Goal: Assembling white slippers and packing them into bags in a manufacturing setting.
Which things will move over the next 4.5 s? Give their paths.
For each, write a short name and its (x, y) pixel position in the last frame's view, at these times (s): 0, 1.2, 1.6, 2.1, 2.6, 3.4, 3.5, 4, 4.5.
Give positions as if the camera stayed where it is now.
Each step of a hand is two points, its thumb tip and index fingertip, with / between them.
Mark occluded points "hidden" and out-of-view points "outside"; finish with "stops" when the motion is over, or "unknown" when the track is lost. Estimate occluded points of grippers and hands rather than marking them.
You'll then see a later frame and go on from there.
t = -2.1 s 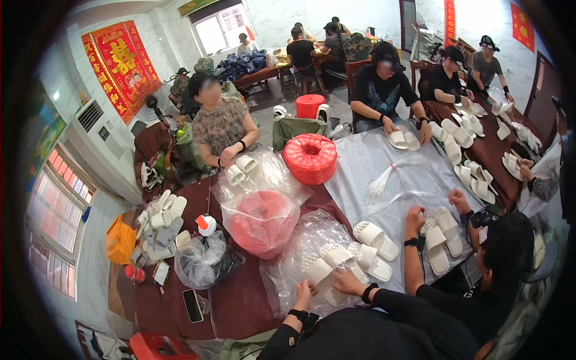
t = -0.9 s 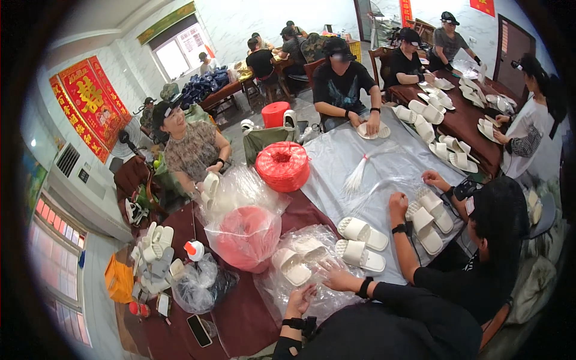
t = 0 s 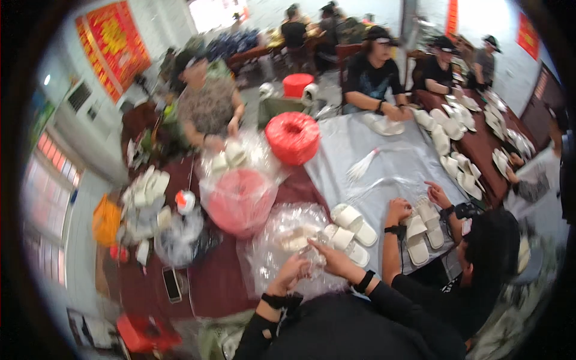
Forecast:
pair of white slippers: (300, 239) outside outside (228, 359) (228, 359) hidden hidden hidden hidden
clear plastic bag: (300, 247) outside outside (237, 352) (237, 352) hidden hidden hidden hidden
green woven sack: (220, 342) outside outside outside outside (238, 336) stops
left hand: (309, 261)/(311, 250) outside outside outside outside (247, 320)/(226, 308) (253, 314)/(233, 302) (286, 285)/(273, 268) (303, 278)/(296, 262)
right hand: (322, 269)/(310, 243) (245, 355)/(236, 353) outside (285, 338)/(285, 326) (270, 324)/(260, 311) (313, 300)/(309, 286) (317, 296)/(314, 281) (326, 282)/(325, 265) (342, 281)/(345, 266)

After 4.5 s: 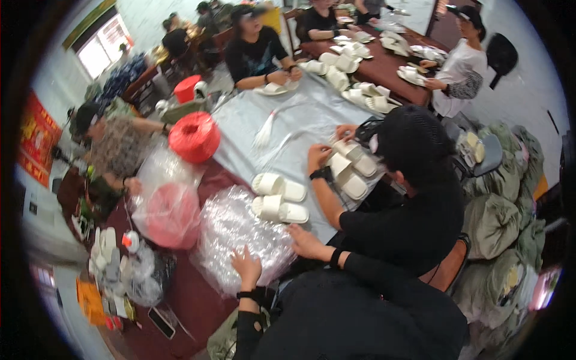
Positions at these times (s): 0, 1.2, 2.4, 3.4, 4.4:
pair of white slippers: (280, 199) (281, 201) (274, 206) (277, 237) (285, 235)
left hand: (258, 259)/(245, 247) (258, 270)/(248, 256) (255, 267)/(248, 256) (244, 232)/(245, 227) (240, 250)/(229, 236)
right hand: (292, 244)/(288, 230) (283, 201)/(290, 194) (276, 194)/(273, 198) (276, 224)/(278, 225) (284, 224)/(287, 225)

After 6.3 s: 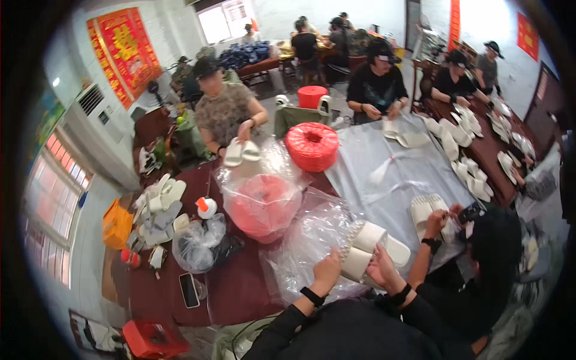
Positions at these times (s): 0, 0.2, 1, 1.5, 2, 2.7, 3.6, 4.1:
pair of white slippers: (369, 252) (372, 250) (372, 232) (367, 226) (375, 236) (369, 245) (357, 245) (363, 258)
clear plastic bag: (320, 236) (334, 231) (350, 212) (352, 204) (367, 225) (360, 245) (356, 249) (365, 262)
left hand: (340, 260)/(334, 250) (337, 246)/(331, 231) (361, 248)/(363, 231) (340, 240)/(330, 226) (347, 262)/(347, 240) (348, 272)/(340, 251) (331, 249)/(336, 243) (318, 242)/(325, 237)
right hand: (380, 245)/(366, 245) (380, 244)/(365, 244) (376, 238)/(374, 241) (369, 246)/(362, 225) (382, 239)/(371, 226) (373, 232)/(360, 229) (376, 256)/(384, 246) (382, 277)/(388, 268)

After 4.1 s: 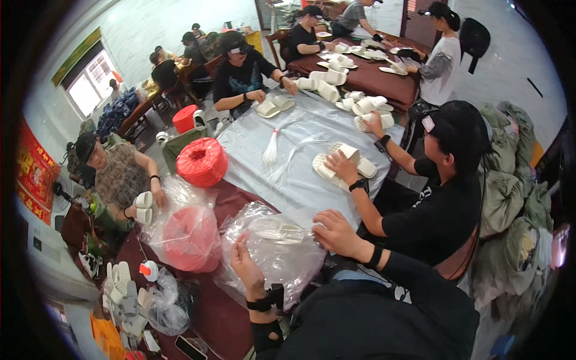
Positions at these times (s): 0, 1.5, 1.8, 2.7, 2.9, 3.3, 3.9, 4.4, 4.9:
pair of white slippers: (279, 234) (264, 328) outside (263, 344) (255, 336) stops
clear plastic bag: (284, 236) (276, 328) outside (251, 335) (245, 319) stops
stack of clear plastic bags: (268, 259) (268, 259) (268, 259) (264, 260) (269, 259) (267, 258) (262, 266) (260, 261) (250, 259)
red twine roll in clear bag: (189, 238) (189, 238) (189, 238) (189, 238) (189, 238) (189, 238) (187, 237) (184, 232) (178, 230)
left hand: (241, 244)/(244, 236) (317, 327)/(291, 332) (327, 338)/(324, 339) (285, 337)/(278, 341) (245, 297)/(236, 296) (244, 253)/(232, 267) (232, 257)/(212, 269) (201, 258)/(198, 255) (172, 253)/(168, 250)
right hand: (317, 237)/(315, 227) (283, 284)/(271, 283) (263, 354)/(252, 348) (257, 236)/(253, 220) (272, 229)/(277, 205) (273, 229)/(278, 215) (266, 241)/(267, 234) (266, 238)/(267, 232) (253, 239)/(253, 218)

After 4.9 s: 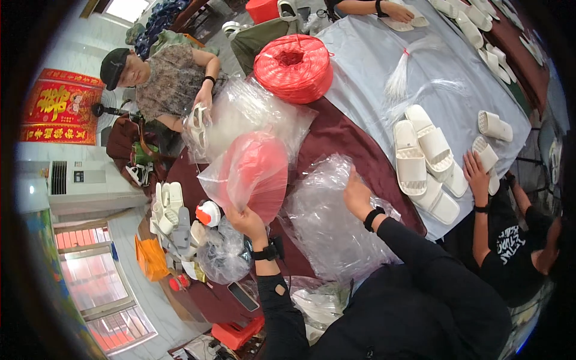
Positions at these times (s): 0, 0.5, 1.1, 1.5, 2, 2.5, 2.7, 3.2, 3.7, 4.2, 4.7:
pair of white slippers: (421, 151) (421, 151) (421, 151) (421, 151) (421, 151) (412, 151) (411, 152) (415, 157) (411, 220) (398, 262) (399, 256)
stack of clear plastic bags: (337, 218) (341, 215) (352, 215) (346, 218) stops
red twine roll in clear bag: (252, 176) (252, 179) (265, 181) (266, 181) (267, 186) stops
left hand: (241, 206)/(236, 201) (245, 209)/(244, 207) (284, 220)/(283, 217) (286, 216)/(280, 210) (361, 249)/(349, 235) (354, 253)/(342, 241) (355, 255)/(340, 245) (357, 260)/(348, 250) (358, 261)/(351, 248) (347, 251)/(347, 240) (346, 240)/(349, 229)
right hand: (348, 191)/(356, 165) (309, 227)/(297, 214) (311, 222)/(302, 209) (335, 202)/(330, 196) (432, 151)/(429, 138) (416, 142)/(411, 129) (411, 154)/(405, 141) (412, 165)/(416, 161) (420, 208)/(415, 210) (403, 253)/(402, 251) (404, 249)/(402, 244)

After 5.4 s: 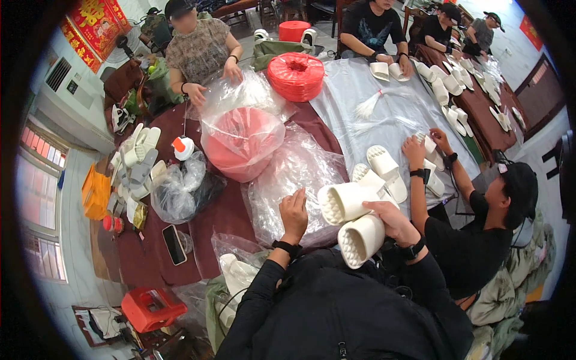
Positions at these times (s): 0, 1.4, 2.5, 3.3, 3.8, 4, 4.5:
pair of white slippers: (353, 220) (313, 173) (222, 224) (214, 292) (241, 307) (245, 313) (249, 316)
clear plastic bag: (295, 184) (301, 169) (211, 239) (216, 299) (239, 299) (241, 308) (246, 309)
left hand: (304, 200)/(303, 190) (324, 212)/(330, 197) (264, 266)/(236, 272) (269, 298)/(236, 305) (248, 327)/(228, 330) (246, 325)/(231, 329) (242, 325)/(228, 326)
right hand: (365, 204)/(359, 207) (332, 180)/(324, 181) (244, 202)/(231, 202) (210, 269)/(203, 278) (237, 305)/(229, 302) (243, 315)/(236, 316) (270, 312)/(222, 318)

